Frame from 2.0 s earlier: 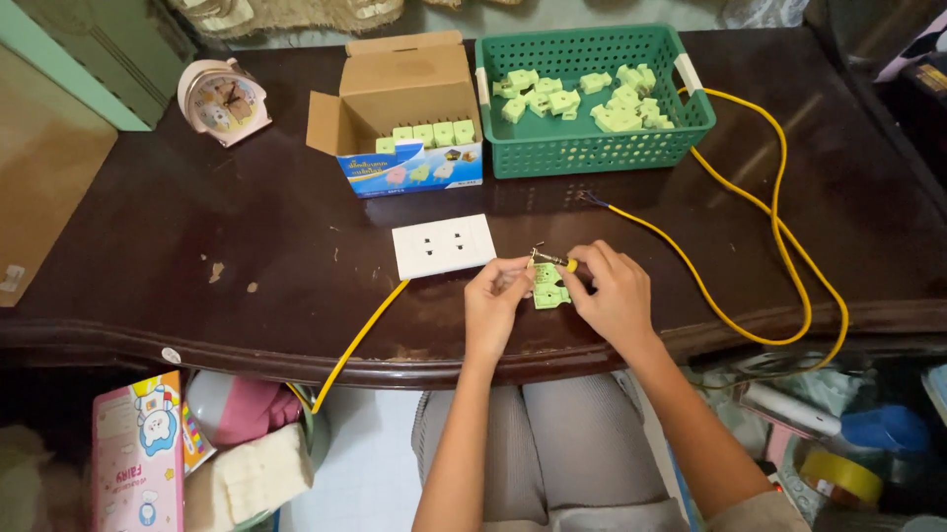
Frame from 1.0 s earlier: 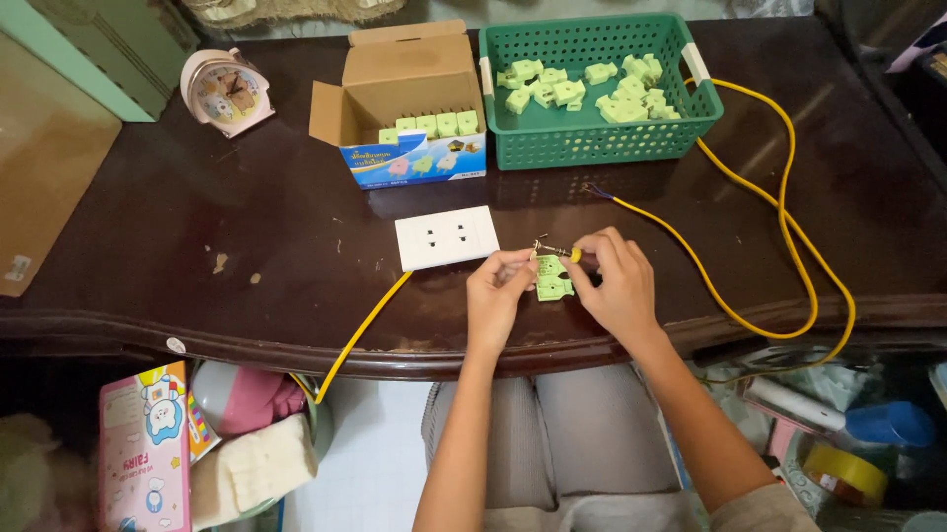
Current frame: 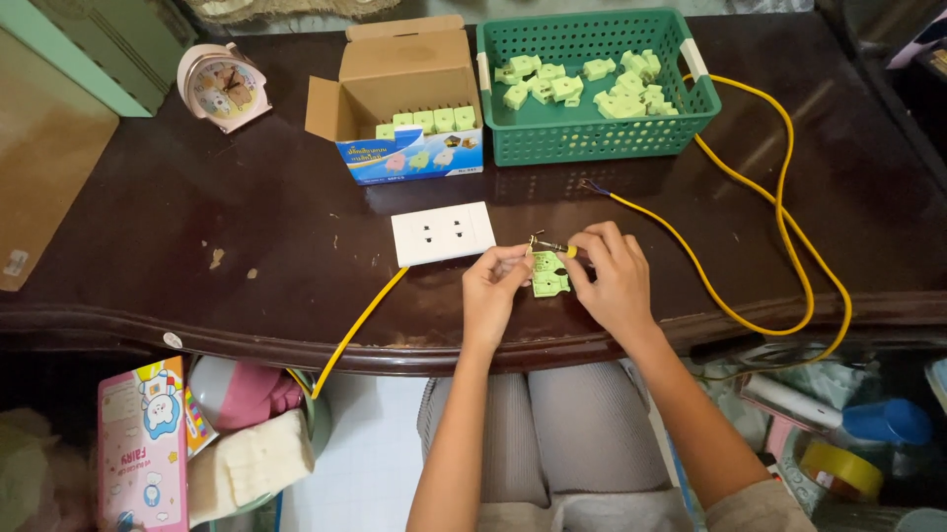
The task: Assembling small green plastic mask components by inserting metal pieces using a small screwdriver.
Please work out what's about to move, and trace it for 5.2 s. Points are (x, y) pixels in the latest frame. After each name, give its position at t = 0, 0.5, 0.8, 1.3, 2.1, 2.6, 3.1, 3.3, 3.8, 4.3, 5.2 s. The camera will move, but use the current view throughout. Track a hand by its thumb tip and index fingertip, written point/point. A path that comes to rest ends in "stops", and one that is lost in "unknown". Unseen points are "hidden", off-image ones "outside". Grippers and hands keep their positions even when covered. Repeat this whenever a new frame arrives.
red and yellow screwdriver: (571, 251) (570, 246) (569, 247) (569, 252) (579, 241) (680, 201) (669, 207) (693, 225) stops
yellow electrical cable: (710, 290) (710, 290) (710, 290) (710, 290) (710, 290) (710, 290) (753, 329) (736, 322) (716, 333) (722, 337) (730, 342)
brass plug prong: (530, 247) (530, 246) (528, 247) (527, 247) (524, 242) (531, 247) (529, 250) (525, 251) (520, 251) (519, 254) (507, 253)
left hand: (532, 263)/(529, 248) (532, 263)/(529, 249) (531, 262)/(528, 248) (530, 262)/(527, 248) (525, 257)/(521, 242) (522, 257)/(522, 250) (524, 258)/(521, 249) (519, 257)/(512, 237) (514, 259)/(497, 228) (507, 265)/(500, 252) (499, 265)/(495, 265)
right hand: (561, 255)/(571, 245) (566, 252)/(571, 239) (563, 252)/(569, 239) (559, 256)/(571, 243) (573, 245)/(581, 236) (676, 203)/(686, 198) (649, 220)/(660, 220) (631, 222)/(636, 222) (590, 252)/(590, 253) (599, 252)/(597, 254) (596, 262)/(593, 267)

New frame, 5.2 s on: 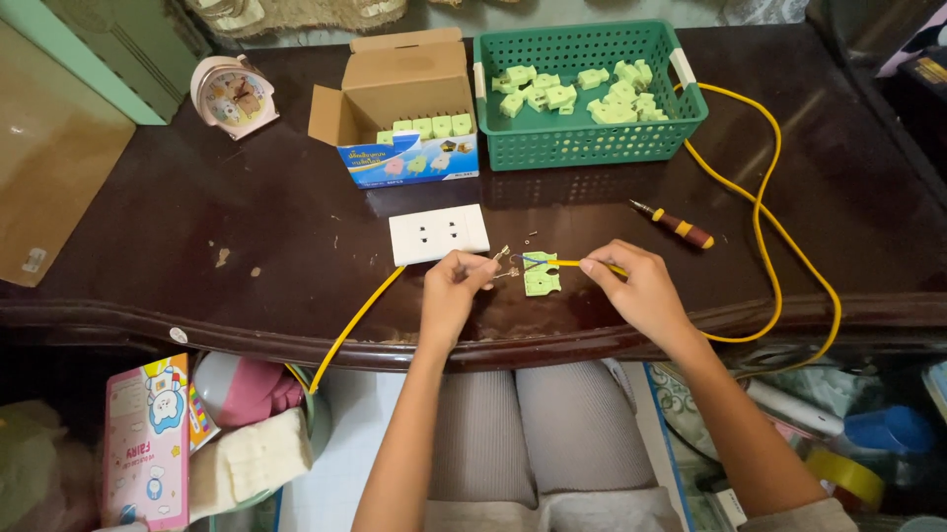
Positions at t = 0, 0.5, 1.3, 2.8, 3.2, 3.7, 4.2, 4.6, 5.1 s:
green plug housing cover: (542, 284) (542, 284) (542, 284) (542, 284) (540, 285) (548, 297) (538, 260) (543, 263) (544, 252)
brass plug prong: (502, 254) (503, 259) (520, 260) (527, 259) (523, 257) hidden hidden hidden (524, 244)
brass plug prong: (507, 273) (507, 273) (507, 273) (527, 268) (523, 266) hidden hidden hidden (522, 252)
left hand: (493, 266)/(490, 266) (496, 271)/(493, 265) (508, 259)/(516, 249) (534, 285)/(527, 274) (533, 294)/(532, 285) (547, 315)/(549, 288) (541, 276)/(541, 251) (541, 281)/(538, 264) (537, 265)/(524, 238)
right hand: (586, 263)/(584, 268) (589, 261)/(585, 265) (594, 264)/(588, 268) (595, 265)/(594, 265) (593, 267)/(592, 268) (592, 269)/(591, 267) (592, 268)/(593, 267) (590, 269)/(591, 262) (544, 266)/(548, 252)

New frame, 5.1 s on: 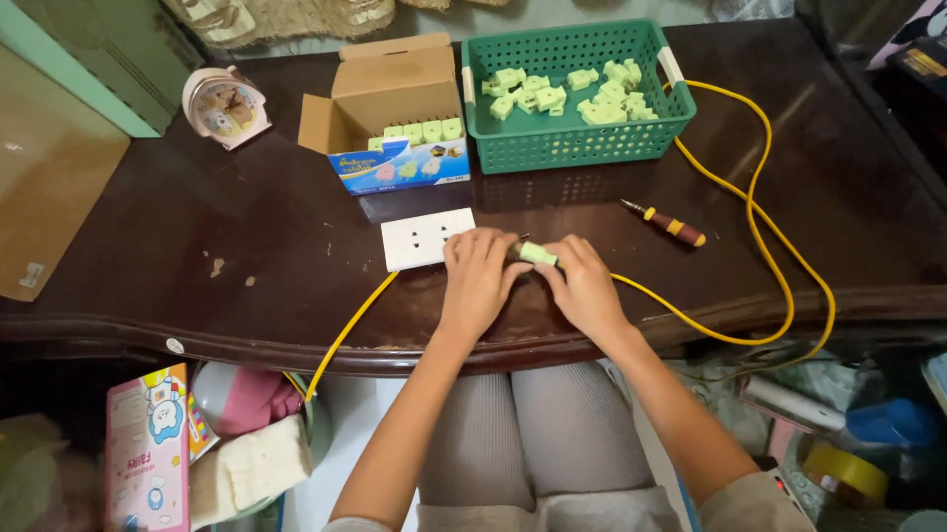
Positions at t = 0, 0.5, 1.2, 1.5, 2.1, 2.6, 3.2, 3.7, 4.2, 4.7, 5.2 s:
red and yellow screwdriver: (666, 223) (666, 223) (666, 223) (666, 223) (666, 223) (666, 223) (666, 223) (664, 222) (565, 233) (544, 241) (550, 248)
green plug housing base: (537, 257) (545, 244) (529, 235) (532, 222) (506, 225) (503, 229) (510, 228) (503, 232) (503, 232) (506, 231) (513, 233)
green plug housing cover: (537, 253) (545, 239) (528, 236) (532, 225) (510, 224) (506, 227) (513, 225) (506, 229) (507, 229) (510, 228) (519, 231)
brass plug prong: (516, 245) (530, 226) (515, 214) (523, 200) (503, 204) (501, 207) (510, 207) (496, 205) (501, 207) (505, 207) (518, 212)
brass plug prong: (515, 253) (524, 235) (510, 221) (514, 206) (497, 207) (495, 210) (503, 210) (488, 211) (492, 213) (498, 213) (513, 215)
left hand: (531, 266)/(517, 239) (519, 261)/(510, 265) (520, 232)/(506, 224) (541, 257)/(533, 226) (513, 236)/(507, 225) (507, 239)/(503, 231) (516, 238)/(515, 230) (504, 235)/(507, 225) (504, 238)/(505, 228) (507, 239)/(506, 227) (517, 243)/(514, 228)
right hand: (538, 267)/(541, 252) (546, 251)/(552, 243) (535, 240)/(526, 229) (545, 230)/(539, 220) (535, 242)/(526, 227) (529, 240)/(531, 238) (524, 231)/(529, 228) (624, 222)/(642, 198) (557, 248)/(569, 223) (543, 250)/(550, 242) (538, 269)/(561, 245)

